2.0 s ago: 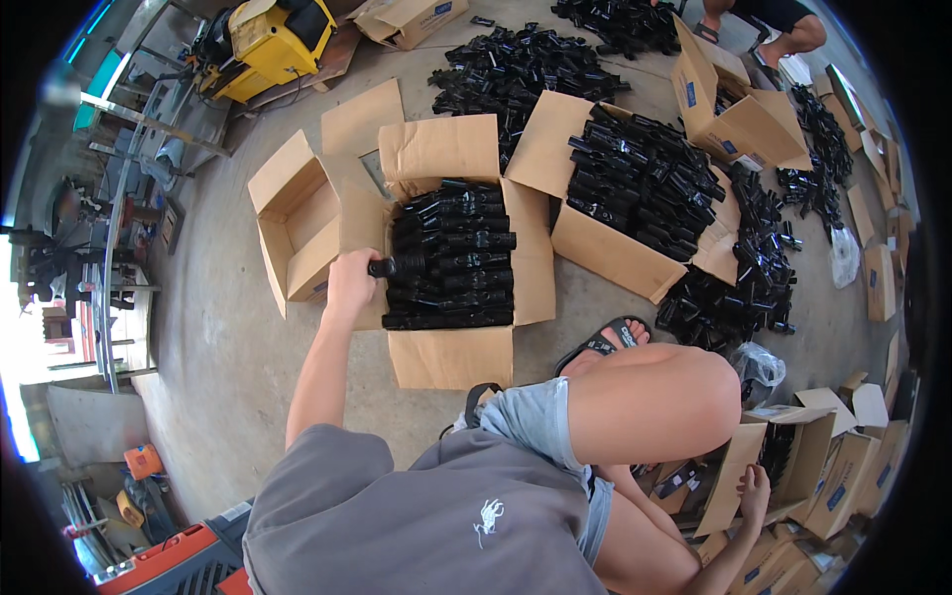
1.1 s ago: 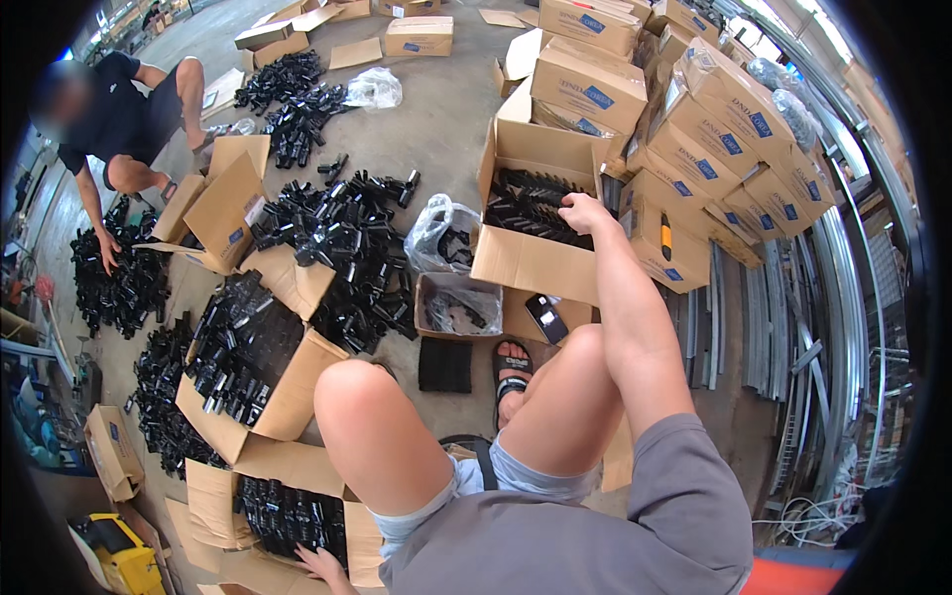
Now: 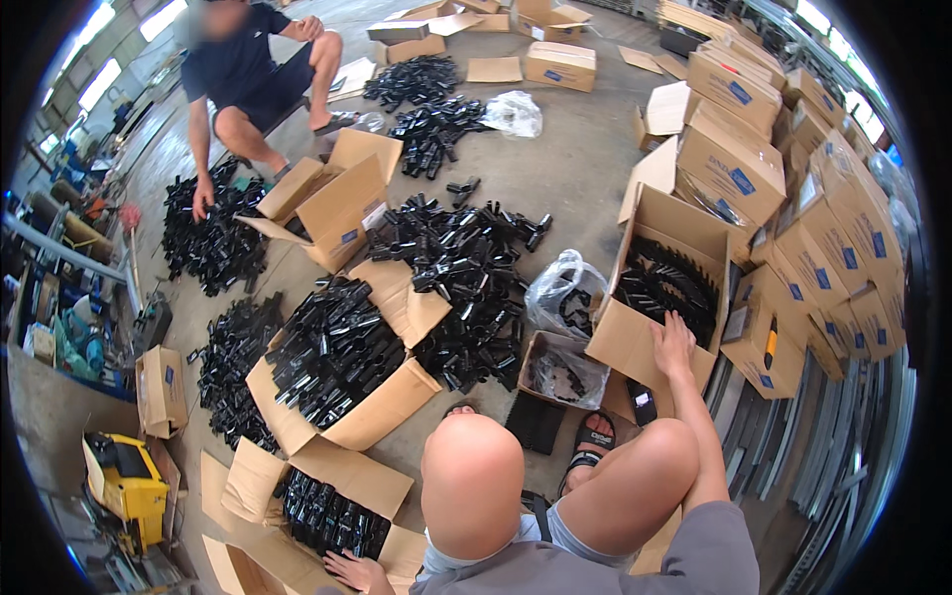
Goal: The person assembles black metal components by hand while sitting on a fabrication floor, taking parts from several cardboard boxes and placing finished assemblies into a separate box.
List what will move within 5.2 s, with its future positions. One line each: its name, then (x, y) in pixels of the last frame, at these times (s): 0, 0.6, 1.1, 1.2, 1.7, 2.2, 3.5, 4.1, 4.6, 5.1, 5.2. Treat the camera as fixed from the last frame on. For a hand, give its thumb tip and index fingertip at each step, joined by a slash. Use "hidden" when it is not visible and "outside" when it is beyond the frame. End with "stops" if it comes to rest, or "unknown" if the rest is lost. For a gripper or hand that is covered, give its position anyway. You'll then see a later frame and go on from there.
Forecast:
left hand: (346, 552)/(328, 553) (348, 554)/(332, 555) (326, 553)/(308, 554) (313, 541)/(293, 543) (338, 482)/(298, 483) (332, 486)/(302, 483) (323, 480)/(298, 475) (323, 480)/(301, 476) (319, 482)/(289, 479) (482, 423)/(479, 426) (481, 416)/(495, 423)
right hand: (653, 325)/(669, 312) (655, 323)/(668, 310) (665, 328)/(675, 314) (667, 330)/(677, 314) (670, 333)/(681, 315) (667, 335)/(678, 317) (662, 345)/(673, 322) (664, 344)/(675, 321) unknown

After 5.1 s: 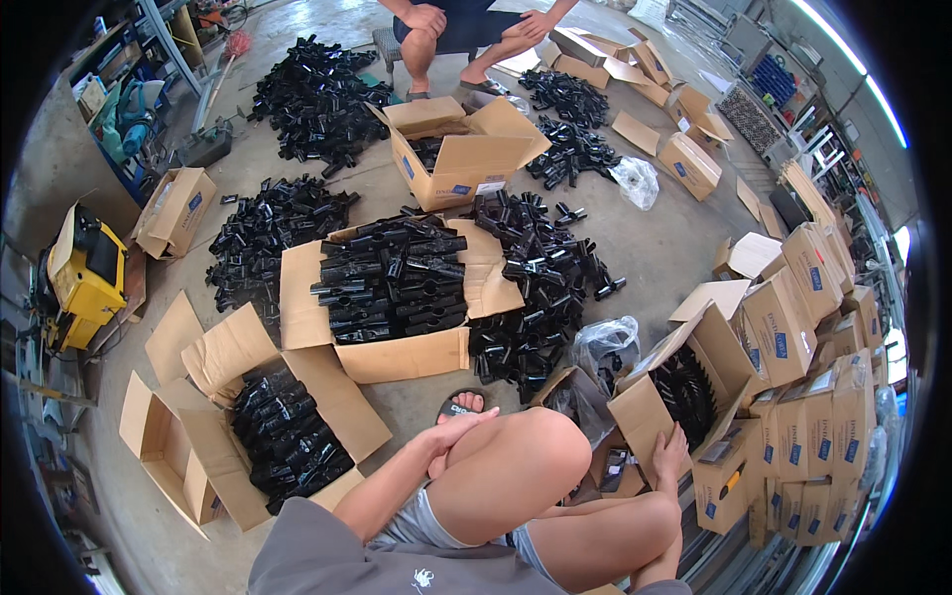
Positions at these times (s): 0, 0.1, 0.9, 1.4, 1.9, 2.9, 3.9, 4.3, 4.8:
stack of black metal half-shells: hidden hidden (585, 440) hidden hidden (527, 439) (516, 447) stops
left hand: (494, 420)/(486, 420) (509, 413)/(510, 425) (548, 404)/(567, 368) (494, 463)/(551, 443) (501, 452)/(558, 445) (504, 452)/(558, 445) (499, 470)/(520, 430) stops

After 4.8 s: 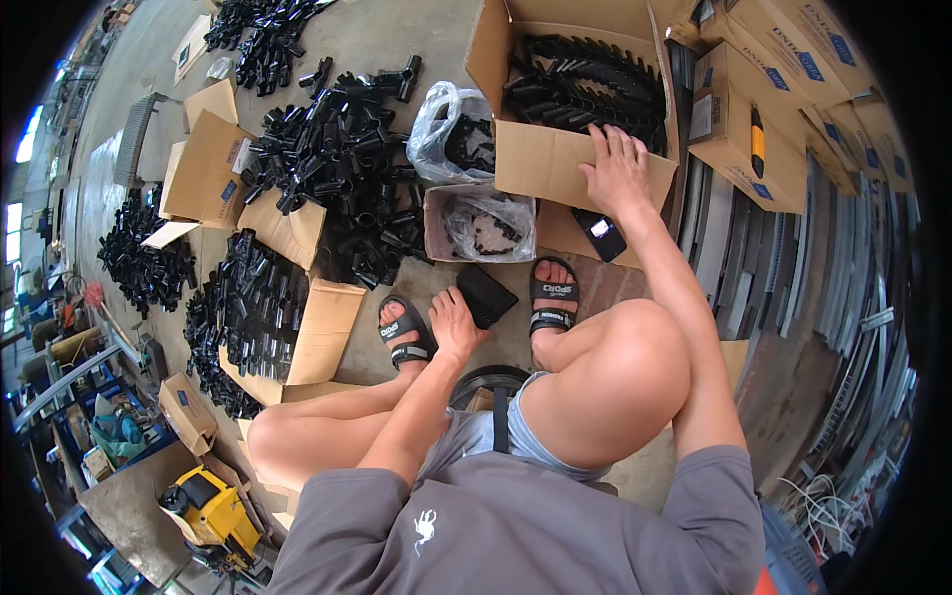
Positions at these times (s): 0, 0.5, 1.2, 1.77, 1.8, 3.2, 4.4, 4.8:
stack of black metal half-shells: (473, 299) (461, 300) (459, 304) (468, 303) (469, 300) (472, 290) (466, 306) (420, 291)
stack of black metal half-shells: (498, 295) (493, 293) (493, 293) (493, 293) (493, 293) (502, 288) (490, 271) (450, 301)
left hand: (485, 333)/(457, 294) (491, 336)/(470, 303) (453, 294)/(438, 284) (468, 292)/(450, 283) (468, 292)/(450, 284) (470, 300)/(456, 269) (472, 306)/(465, 302) (425, 296)/(432, 291)
right hand: (586, 165)/(596, 126) (586, 163)/(596, 125) (586, 163)/(596, 124) (587, 170)/(598, 125) (588, 172)/(599, 126) (483, 296)/(522, 304) (492, 289)/(527, 287) (448, 292)/(456, 288)

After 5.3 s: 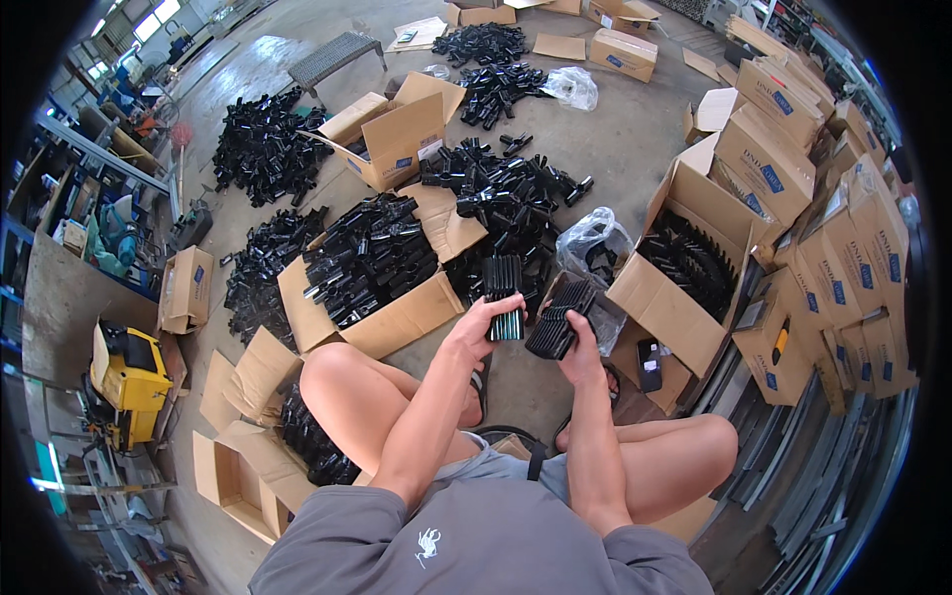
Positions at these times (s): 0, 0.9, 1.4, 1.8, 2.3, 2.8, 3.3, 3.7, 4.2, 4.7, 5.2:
stack of black metal half-shells: (503, 296) (486, 320) (473, 313) (483, 322) (512, 361) (520, 369) stops
stack of black metal half-shells: (561, 318) (552, 321) (524, 318) (527, 338) (557, 375) (554, 375) stops
left hand: (518, 295)/(518, 296) (500, 320)/(502, 326) (488, 312)/(494, 315) (502, 324)/(497, 328) (524, 372)/(505, 371) (520, 370)/(505, 364) (541, 316)/(523, 314) (519, 293)/(515, 307) (516, 333)/(521, 314) (517, 336)/(528, 302) (521, 337)/(526, 321)
right hand: (570, 313)/(551, 306) (553, 313)/(527, 303) (517, 316)/(506, 309) (520, 333)/(519, 338) (545, 382)/(572, 380) (551, 375)/(573, 375) (546, 295)/(540, 300) (546, 294)/(542, 294) (539, 306)/(533, 301) (520, 300)/(520, 297) (525, 295)/(525, 291)

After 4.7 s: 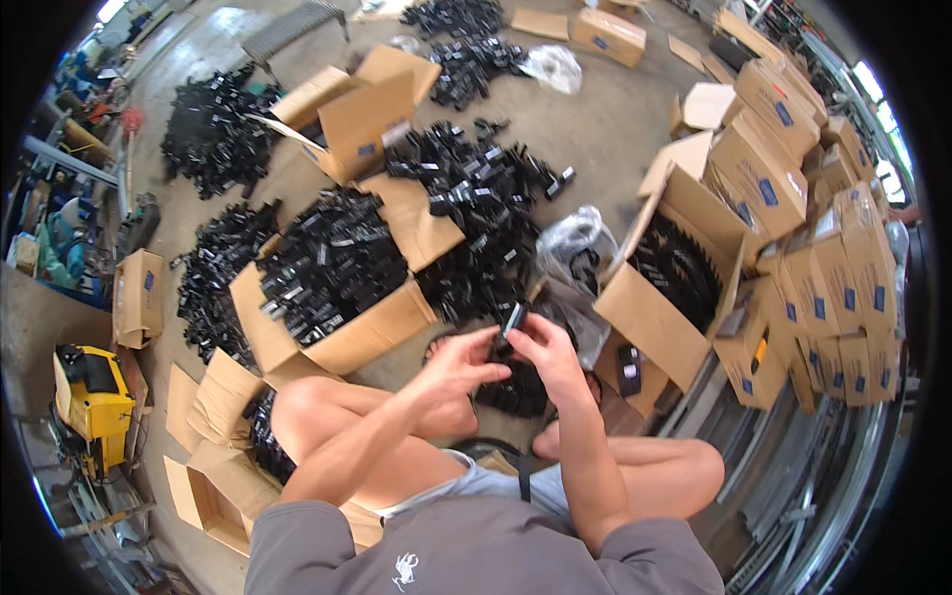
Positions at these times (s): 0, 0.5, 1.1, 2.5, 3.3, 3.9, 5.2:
black metal pipe joint: (509, 330) (519, 326) (512, 329) (508, 330) (510, 344) (510, 343) (540, 332)
left hand: (511, 372)/(520, 330) (516, 375)/(518, 353) (501, 368)/(501, 346) (480, 345)/(480, 341) (482, 356)/(485, 349) (480, 364)/(485, 347) (525, 375)/(542, 310)
right hand: (513, 332)/(511, 324) (520, 329)/(519, 320) (608, 251)/(608, 254) (544, 311)/(542, 310) (529, 341)/(532, 334) (530, 336)/(537, 327) (561, 314)/(555, 302)

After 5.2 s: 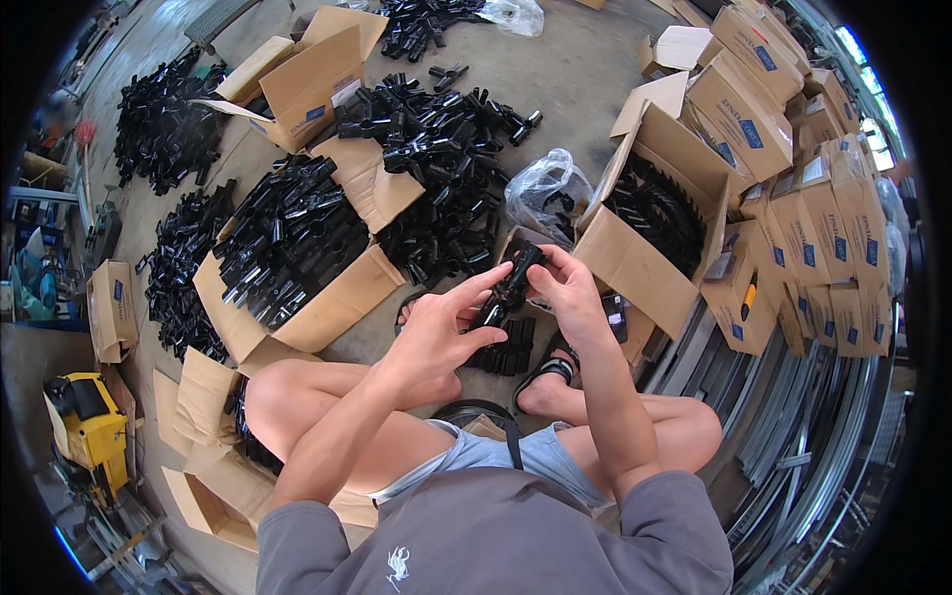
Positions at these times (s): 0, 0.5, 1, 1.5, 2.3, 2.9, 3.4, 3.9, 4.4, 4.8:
black metal pipe joint: (509, 289) (509, 291) (496, 282) (481, 267) (478, 265) (479, 266) (486, 271) (488, 277) (485, 279) (495, 273)
left hand: (497, 338)/(508, 265) (500, 341)/(507, 268) (494, 330)/(488, 267) (482, 306)/(463, 244) (483, 314)/(457, 240) (483, 317)/(458, 240) (488, 324)/(470, 245) (489, 329)/(472, 250) (483, 330)/(473, 259) (480, 313)/(491, 256)
right hand: (530, 267)/(522, 254) (531, 268)/(525, 253) (556, 225)/(542, 235) (533, 280)/(531, 277) (498, 256)/(502, 240) (503, 256)/(505, 239) (511, 245)/(509, 257) (513, 253)/(511, 264) (563, 199)/(544, 213) (556, 203)/(560, 208)

